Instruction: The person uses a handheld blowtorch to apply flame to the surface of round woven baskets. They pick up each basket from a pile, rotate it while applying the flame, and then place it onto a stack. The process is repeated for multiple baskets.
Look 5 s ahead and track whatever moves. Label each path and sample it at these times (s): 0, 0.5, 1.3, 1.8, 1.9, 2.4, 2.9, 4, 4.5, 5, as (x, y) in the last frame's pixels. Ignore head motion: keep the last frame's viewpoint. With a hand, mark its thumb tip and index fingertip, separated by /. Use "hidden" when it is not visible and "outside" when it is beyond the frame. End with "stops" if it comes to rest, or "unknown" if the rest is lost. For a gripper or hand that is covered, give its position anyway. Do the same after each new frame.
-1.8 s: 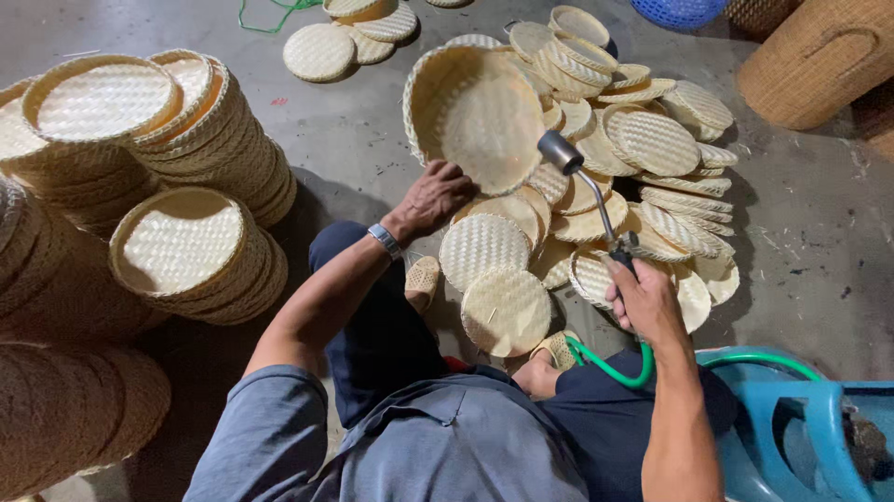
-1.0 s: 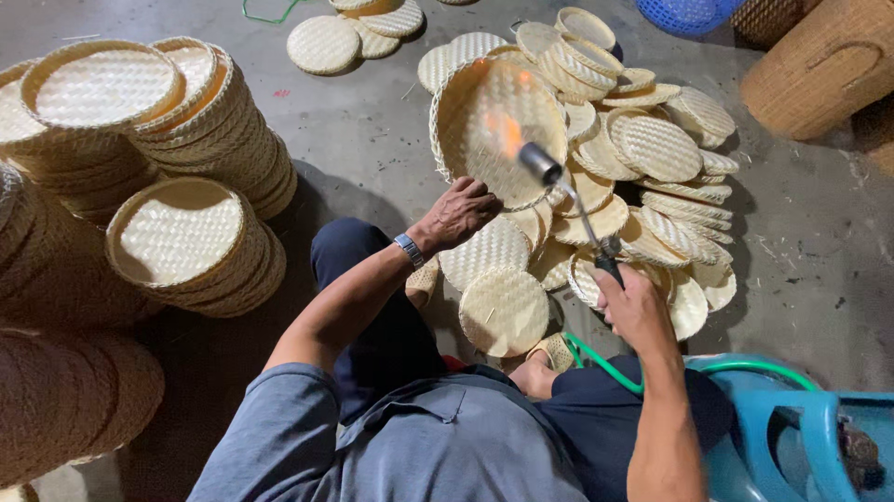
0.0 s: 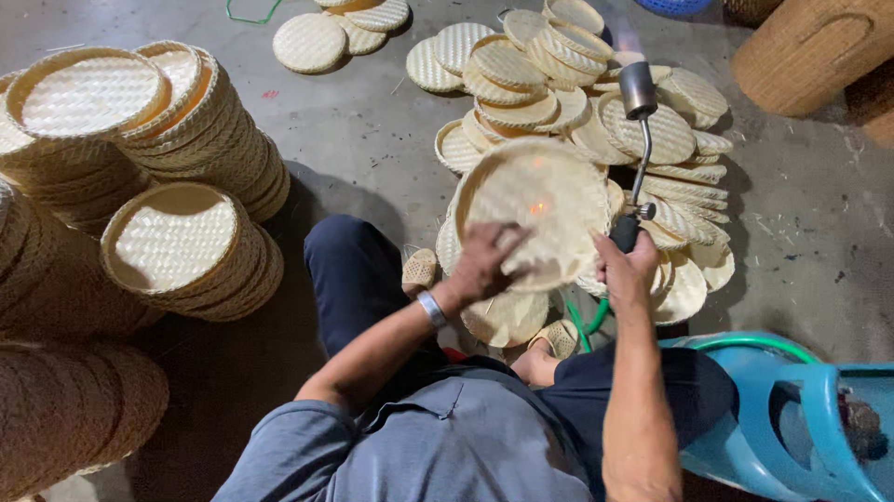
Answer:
blowtorch with green hose: (643, 167) (645, 189) (549, 221) (528, 235) (538, 239) (569, 221) (581, 216) (592, 180) (577, 246) (582, 228)
round woven basket: (532, 213) (535, 248) (502, 176) (478, 131) (469, 126) (461, 124) (469, 130) (499, 163) (488, 133) (492, 138)
left hand: (528, 268)/(529, 232) (476, 210)/(484, 208) (452, 198)/(451, 186) (434, 179)/(428, 162) (429, 177)/(420, 159) (423, 176)/(416, 161) (425, 178)/(420, 163) (444, 183)/(441, 170) (434, 167)/(429, 153) (437, 171)/(432, 156)
right hand: (594, 234)/(612, 235) (624, 248)/(626, 256) (563, 274)/(570, 276) (552, 288)/(561, 297) (558, 292)/(565, 289) (581, 274)/(592, 284) (592, 261)/(604, 280) (596, 233)/(605, 249) (606, 294)/(610, 307) (599, 280)/(605, 298)

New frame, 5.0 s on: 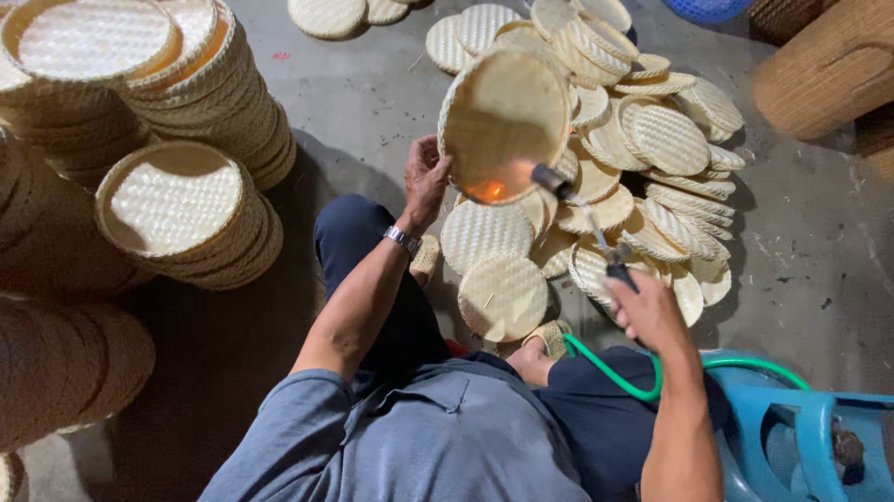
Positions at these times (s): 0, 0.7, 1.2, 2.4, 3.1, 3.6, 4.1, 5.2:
blowtorch with green hose: (594, 226) (586, 196) (639, 183) (629, 198) (662, 199) (693, 185) (679, 173) (601, 172)
round woven basket: (504, 127) (513, 162) (408, 87) (154, 199) (159, 194) stops
round woven basket: (503, 297) (503, 297) (503, 297) (503, 297) (503, 297) (503, 297) (500, 297) (490, 110)
left hand: (449, 156)/(444, 140) (462, 162)/(459, 146) (372, 143)/(362, 131) (163, 240)/(154, 253) (312, 178)/(289, 158) (496, 258)/(484, 240) (491, 285)/(464, 266) (449, 83)/(452, 92)
right hand: (607, 279)/(611, 298) (594, 255)/(599, 270) (637, 267)/(635, 280) (614, 254)/(622, 281) (614, 260)/(619, 280) (660, 252)/(667, 255) (647, 236)/(648, 241) (611, 237)/(603, 252)

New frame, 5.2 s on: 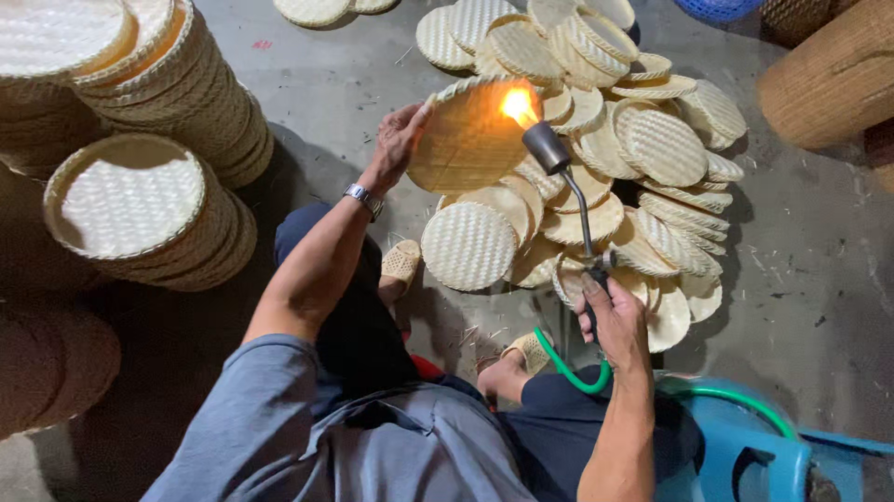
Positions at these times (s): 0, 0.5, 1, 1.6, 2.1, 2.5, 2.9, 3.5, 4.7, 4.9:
blowtorch with green hose: (583, 212) (564, 254) (536, 241) (556, 260) (597, 255) (617, 252) (611, 229) (561, 228) (633, 211) (588, 241)
round woven basket: (472, 135) (476, 100) (479, 98) (473, 97) (480, 119) (476, 149) (472, 168) (477, 91) (518, 245) (495, 173)
left hand: (428, 108)/(433, 116) (392, 100)/(412, 97) (404, 107)/(418, 103) (387, 97)/(407, 92) (399, 95)/(418, 95) (418, 103)/(426, 118) (438, 121)/(439, 133) (393, 97)/(413, 90) (489, 175)/(491, 181) (432, 147)/(446, 156)
right hand: (589, 281)/(581, 295) (569, 320)/(563, 336) (536, 309)/(532, 328) (562, 325)/(557, 346) (602, 320)/(594, 336) (630, 316)/(622, 329) (627, 285)/(619, 308) (583, 300)/(576, 312) (599, 294)/(605, 291) (587, 310)/(580, 325)

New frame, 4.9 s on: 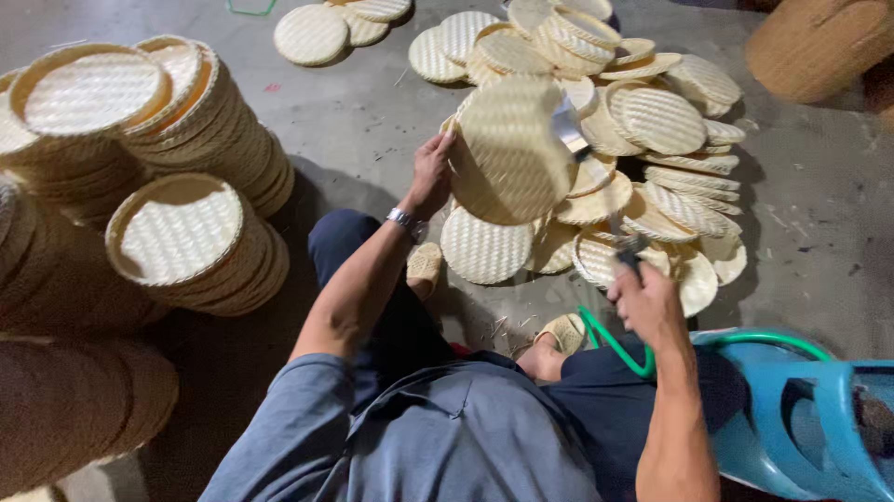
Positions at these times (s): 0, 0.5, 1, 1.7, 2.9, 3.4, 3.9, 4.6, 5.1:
blowtorch with green hose: (609, 198) (560, 225) (595, 211) (612, 216) (620, 198) (590, 172) (673, 164) (647, 185) (562, 236)
round woven basket: (511, 149) (445, 93) (455, 89) (461, 88) (485, 119) (518, 151) (548, 195) (543, 205) (502, 118)
left hand: (449, 134)/(463, 141) (383, 132)/(400, 121) (384, 121)/(390, 108) (374, 69)/(394, 68) (482, 196)/(487, 194) (500, 233)/(509, 225) (535, 282)/(552, 251) (478, 188)/(486, 185) (449, 158)/(450, 145)
right hand: (616, 263)/(612, 281) (578, 288)/(587, 306) (608, 278)/(608, 297) (636, 283)/(634, 305) (634, 260)/(630, 283) (597, 233)/(594, 253) (607, 231)/(628, 237) (644, 251)/(632, 271) (586, 292)/(592, 301)

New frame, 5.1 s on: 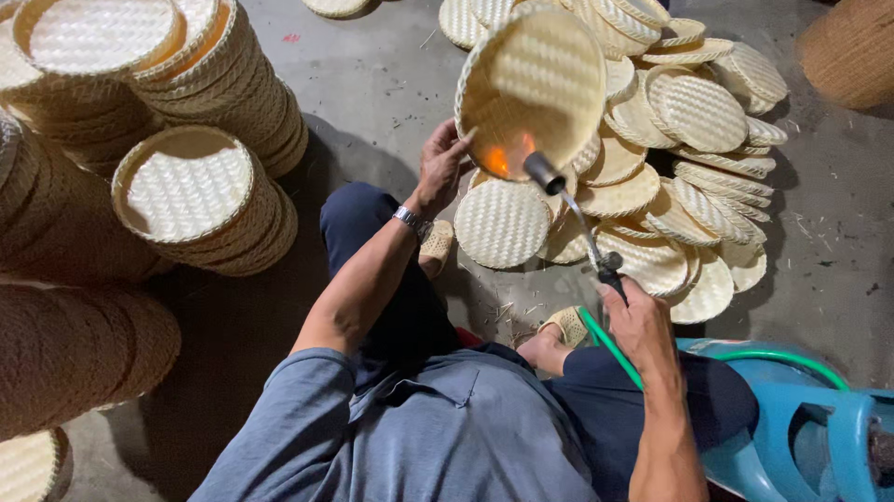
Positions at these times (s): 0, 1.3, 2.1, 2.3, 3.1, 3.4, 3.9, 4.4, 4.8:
blowtorch with green hose: (583, 226) (638, 180) (570, 207) (586, 196) (583, 157) (688, 159) (661, 176) (647, 174) (656, 172)
round woven basket: (531, 95) (521, 93) (519, 87) (520, 85) (532, 107) (362, 30) (159, 174) (164, 169) (177, 184)
left hand: (471, 134)/(472, 120) (461, 135)/(464, 118) (459, 133)/(463, 118) (458, 132)/(462, 117) (465, 136)/(471, 123) (316, 115)/(311, 97) (160, 224)/(167, 230) (153, 216)/(152, 227) (175, 196)/(141, 204)
right hand: (603, 286)/(607, 295) (637, 240)/(632, 255) (597, 264)/(602, 274) (603, 265)/(605, 280) (602, 235)/(602, 250) (672, 243)/(667, 269) (657, 243)/(656, 267) (646, 242)/(646, 271) (655, 240)/(648, 252)

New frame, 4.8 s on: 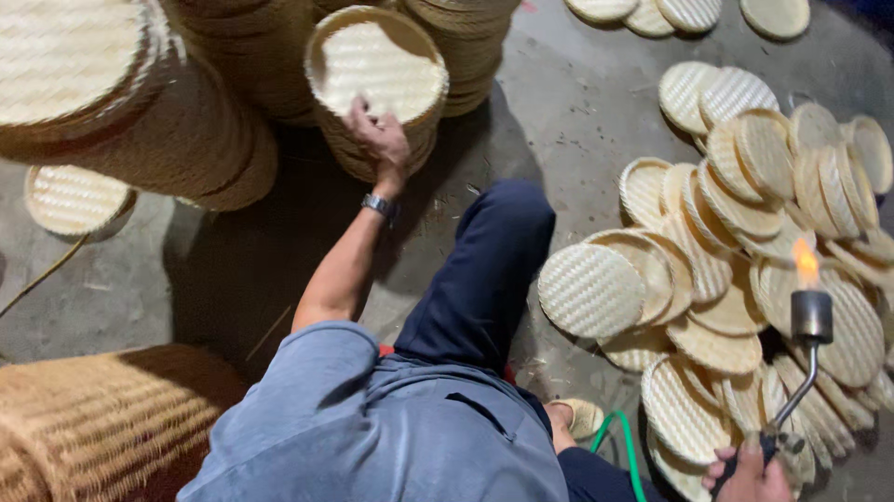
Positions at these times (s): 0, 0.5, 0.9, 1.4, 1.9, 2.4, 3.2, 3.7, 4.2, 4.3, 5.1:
blowtorch with green hose: (807, 382) (885, 432) (883, 408) (853, 378) (851, 369) (845, 382) (841, 402) (825, 416) (728, 369) (753, 370) (833, 342)
round woven basket: (591, 290) (591, 290) (589, 297) (578, 330) (580, 347) (600, 367) (757, 206) (773, 185) (767, 179) (769, 186) (739, 212)
left hand: (389, 100)/(360, 87) (652, 284)/(672, 259) (579, 283)/(570, 247) (577, 308)/(574, 287) (562, 333)/(569, 329) (597, 356)/(597, 350) (703, 139)/(725, 132) (689, 132)/(709, 125) (685, 132)/(703, 127) (690, 139)/(710, 132) (706, 164)/(720, 155)
right hand: (758, 438)/(739, 441) (797, 455)/(799, 464) (797, 436)/(789, 443) (779, 412)/(771, 416) (778, 403)/(767, 408) (774, 415)/(766, 417) (794, 462)/(766, 471) (779, 475)/(752, 478) (707, 441)/(688, 445) (716, 434)/(703, 427) (775, 405)/(753, 409)

